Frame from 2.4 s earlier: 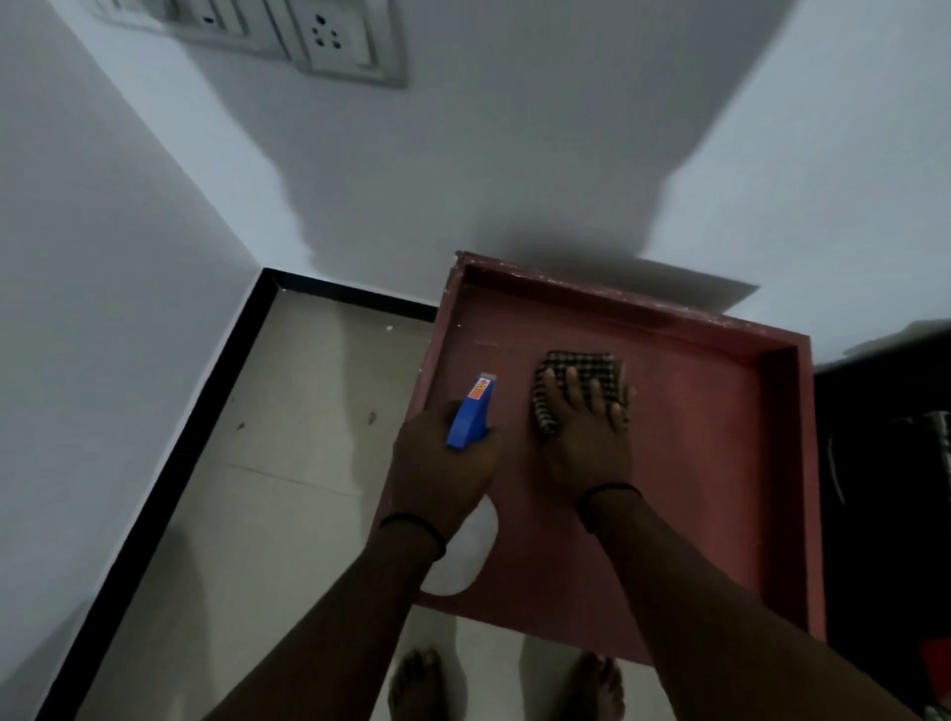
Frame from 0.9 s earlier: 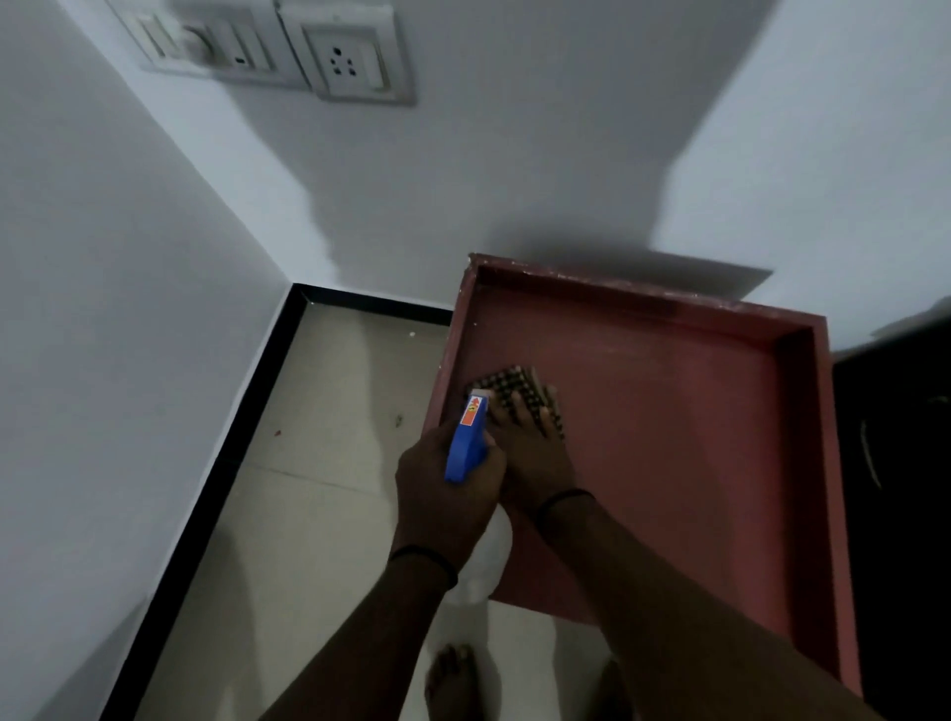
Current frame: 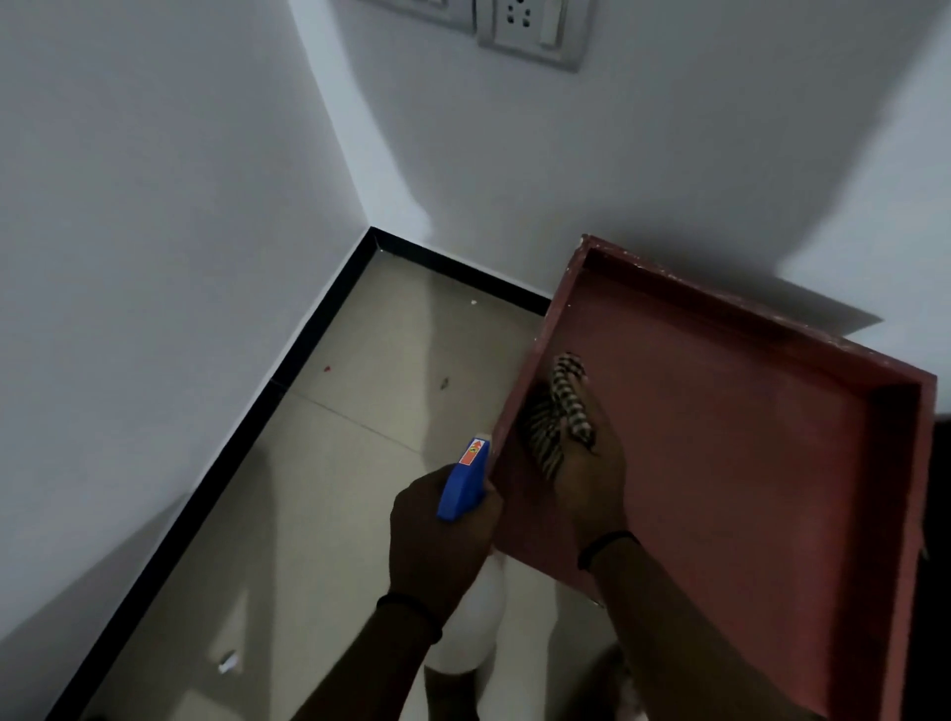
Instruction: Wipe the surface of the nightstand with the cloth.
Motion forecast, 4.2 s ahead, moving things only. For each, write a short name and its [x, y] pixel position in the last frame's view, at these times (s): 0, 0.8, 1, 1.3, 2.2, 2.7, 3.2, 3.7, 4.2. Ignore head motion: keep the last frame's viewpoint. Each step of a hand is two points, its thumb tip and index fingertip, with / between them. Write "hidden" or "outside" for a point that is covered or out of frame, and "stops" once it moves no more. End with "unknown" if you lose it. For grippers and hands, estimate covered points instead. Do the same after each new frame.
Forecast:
white spray bottle with blue nozzle: [468, 562] [470, 704] [460, 703] [454, 680] [427, 672] [400, 661] [417, 648] [466, 609] [503, 537]
checkered cloth: [559, 412] [538, 521] [528, 542] [529, 543] [476, 525] [467, 523] [501, 442] [558, 517] [591, 491]
left hand: [491, 488]/[483, 507] [476, 618]/[476, 635] [461, 616]/[463, 640] [460, 592]/[457, 610] [431, 594]/[434, 615] [401, 574]/[405, 594] [425, 565]/[427, 586] [488, 535]/[488, 556] [516, 456]/[517, 475]
right hand: [556, 421]/[559, 378] [544, 542]/[534, 479] [536, 547]/[520, 493] [541, 543]/[527, 490] [480, 579]/[466, 513] [468, 589]/[439, 525] [476, 499]/[474, 438] [557, 531]/[573, 476] [586, 498]/[596, 446]

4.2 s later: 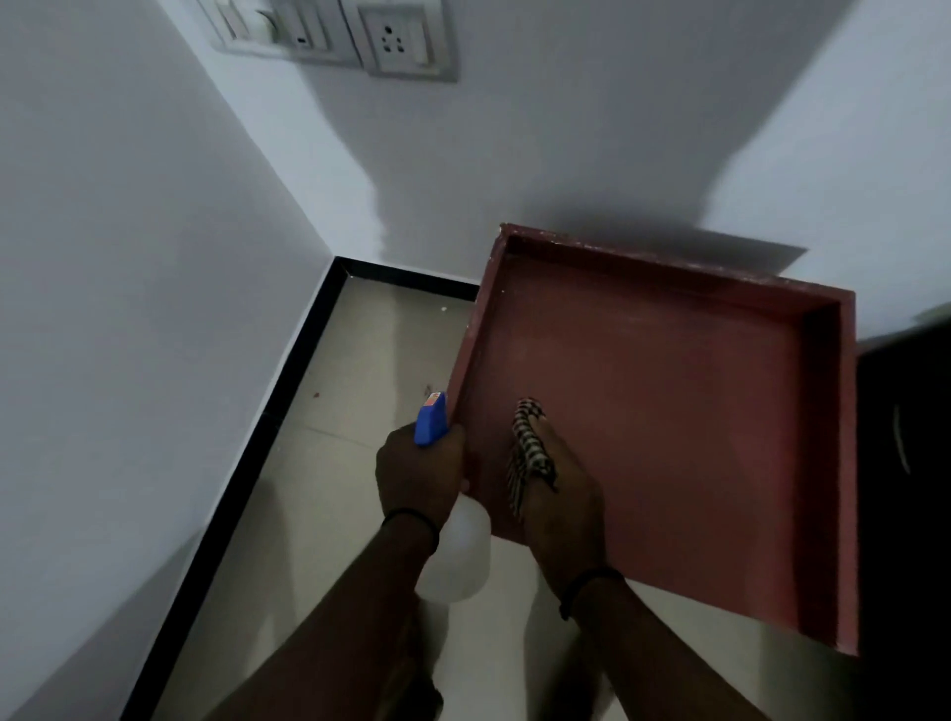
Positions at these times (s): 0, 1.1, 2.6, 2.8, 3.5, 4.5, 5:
white spray bottle with blue nozzle: [449, 505] [368, 459] [399, 440] [397, 431] [406, 430] [409, 401] [413, 394]
checkered cloth: [528, 452] [457, 416] [522, 347] [519, 367] [493, 460] [471, 404] [500, 356]
left hand: [453, 431]/[455, 448] [396, 405]/[392, 415] [436, 380]/[430, 392] [427, 379]/[424, 390] [447, 373]/[443, 385] [442, 345]/[441, 354] [447, 330]/[444, 348]
right hand: [523, 459]/[528, 411] [414, 481]/[424, 416] [481, 372]/[497, 344] [464, 398]/[483, 368] [446, 495]/[457, 446] [463, 399]/[453, 395] [502, 375]/[502, 341]

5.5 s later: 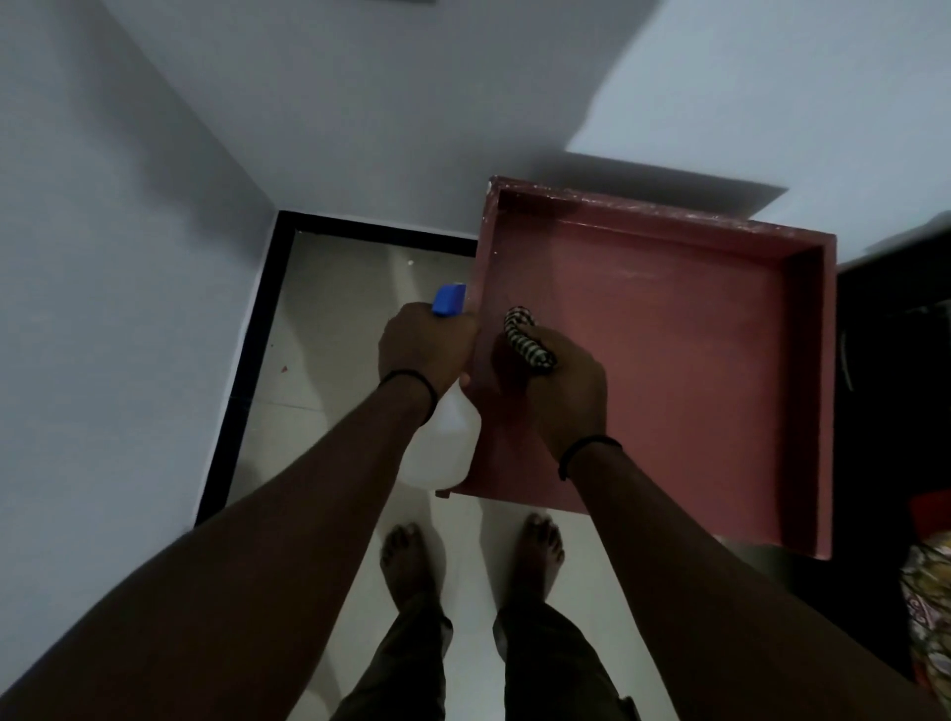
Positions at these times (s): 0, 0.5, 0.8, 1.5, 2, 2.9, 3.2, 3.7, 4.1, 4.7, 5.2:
white spray bottle with blue nozzle: [444, 394] [415, 403] [405, 398] [415, 374] [430, 369] [430, 357] [439, 358] [447, 377] [451, 359] [450, 352] [420, 339]
checkered cloth: [523, 343] [485, 335] [487, 280] [479, 306] [520, 340] [534, 255] [532, 275] [512, 336] [529, 310] [511, 262] [494, 225]
left hand: [474, 319]/[469, 339] [435, 334]/[432, 346] [420, 333]/[416, 343] [434, 311]/[431, 322] [457, 305]/[449, 320] [458, 299]/[451, 309] [468, 295]/[461, 308] [477, 311]/[474, 328] [465, 284]/[465, 301] [464, 279]/[464, 292] [433, 272]/[432, 282]
right hand: [532, 361]/[527, 324] [460, 368]/[451, 314] [472, 319]/[460, 265] [466, 339]/[451, 288] [479, 377]/[490, 332] [486, 296]/[498, 253] [481, 305]/[495, 258] [507, 328]/[496, 316] [531, 317]/[527, 284] [492, 289]/[498, 242] [466, 256]/[474, 205]

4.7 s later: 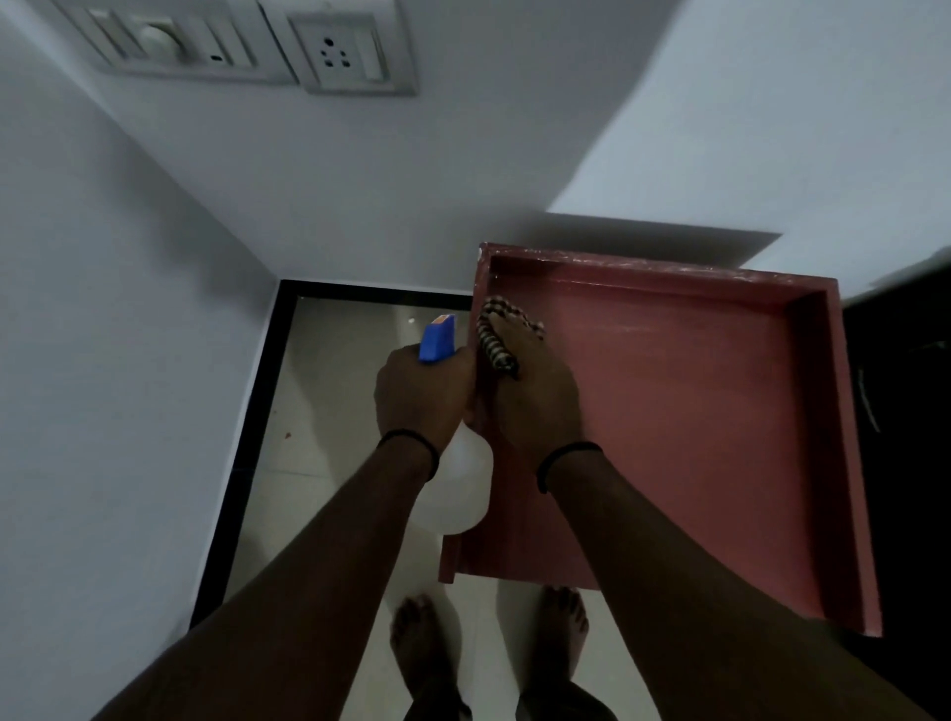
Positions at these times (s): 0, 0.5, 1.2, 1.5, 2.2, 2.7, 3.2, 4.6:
white spray bottle with blue nozzle: [447, 431] [415, 419] [413, 409] [411, 417] [513, 449] [605, 457] [520, 437] [535, 429]
checkered cloth: [505, 333] [486, 294] [490, 261] [491, 256] [612, 378] [726, 392] [600, 332] [572, 307]
left hand: [458, 355]/[458, 368] [426, 349]/[425, 359] [423, 345]/[420, 356] [424, 351]/[422, 359] [540, 377]/[535, 394] [628, 392]/[625, 409] [524, 374]/[524, 391] [551, 367]/[543, 388]
right hand: [487, 362]/[491, 314] [461, 326]/[466, 275] [458, 293]/[473, 247] [464, 272]/[475, 227] [610, 407]/[626, 357] [721, 410]/[742, 366] [541, 359]/[563, 311] [541, 342]/[538, 302]

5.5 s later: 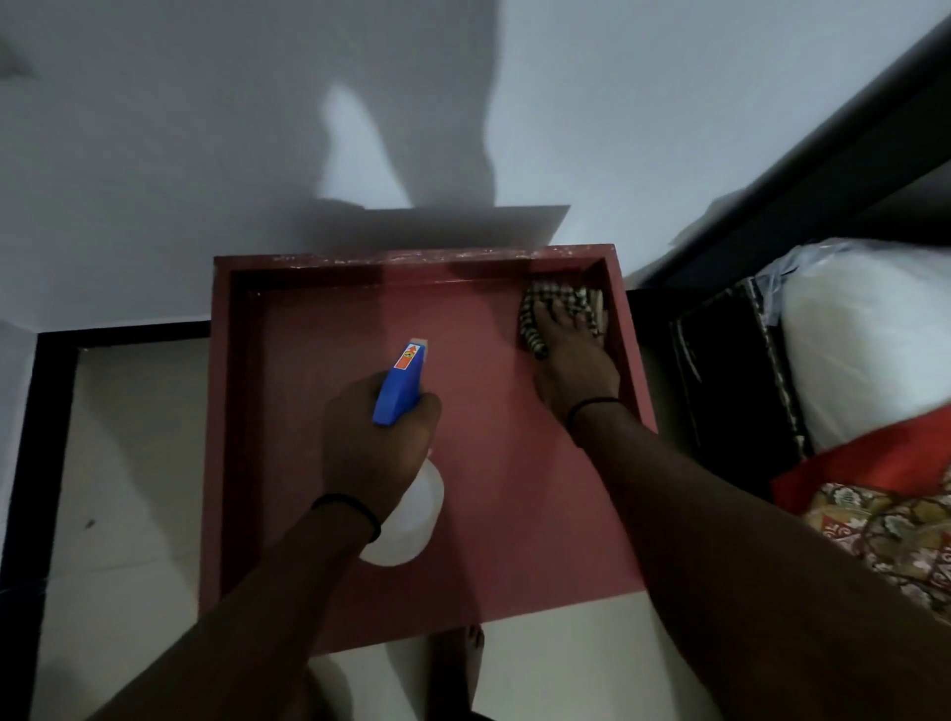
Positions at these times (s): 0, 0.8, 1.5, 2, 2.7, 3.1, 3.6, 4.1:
white spray bottle with blue nozzle: [404, 461] [304, 466] [223, 546] [284, 573] [240, 604] [177, 633] [230, 581] [332, 555]
checkered cloth: [560, 315] [411, 308] [333, 437] [440, 406] [354, 435] [301, 315] [344, 437] [444, 528]
left hand: [426, 393]/[415, 418] [321, 388]/[308, 418] [250, 453]/[251, 475] [300, 492]/[294, 511] [268, 522]/[268, 546] [192, 552]/[212, 548] [255, 494]/[266, 512] [356, 473]/[346, 503]
right hand: [543, 355]/[541, 303] [360, 329]/[372, 287] [284, 528]/[285, 476] [413, 450]/[402, 396] [318, 518]/[310, 459] [262, 368]/[259, 315] [299, 485]/[296, 418] [411, 570]/[405, 507]

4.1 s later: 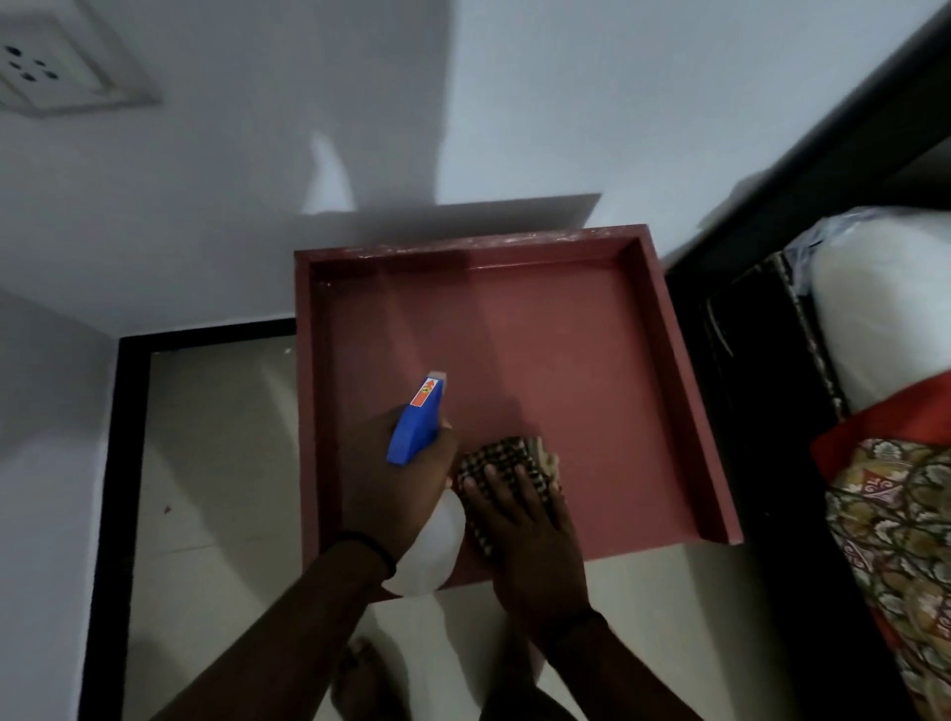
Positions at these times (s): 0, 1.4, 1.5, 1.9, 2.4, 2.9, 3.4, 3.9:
white spray bottle with blue nozzle: [423, 494] [551, 425] [553, 417] [561, 438] [500, 572] [465, 590] [438, 622] [373, 646]
checkered cloth: [507, 485] [612, 351] [598, 287] [645, 470] [633, 491] [575, 465] [503, 431] [420, 437]
left hand: [439, 425]/[432, 449] [570, 364]/[553, 388] [570, 361]/[554, 380] [570, 382]/[560, 401] [524, 507]/[497, 528] [489, 521]/[466, 545] [455, 549]/[438, 576] [390, 561]/[382, 595]
right hand: [479, 522]/[471, 467] [588, 375]/[575, 330] [575, 322]/[566, 282] [636, 523]/[616, 465] [620, 550]/[595, 489] [557, 516]/[540, 455] [479, 494]/[468, 440] [383, 490]/[383, 436]

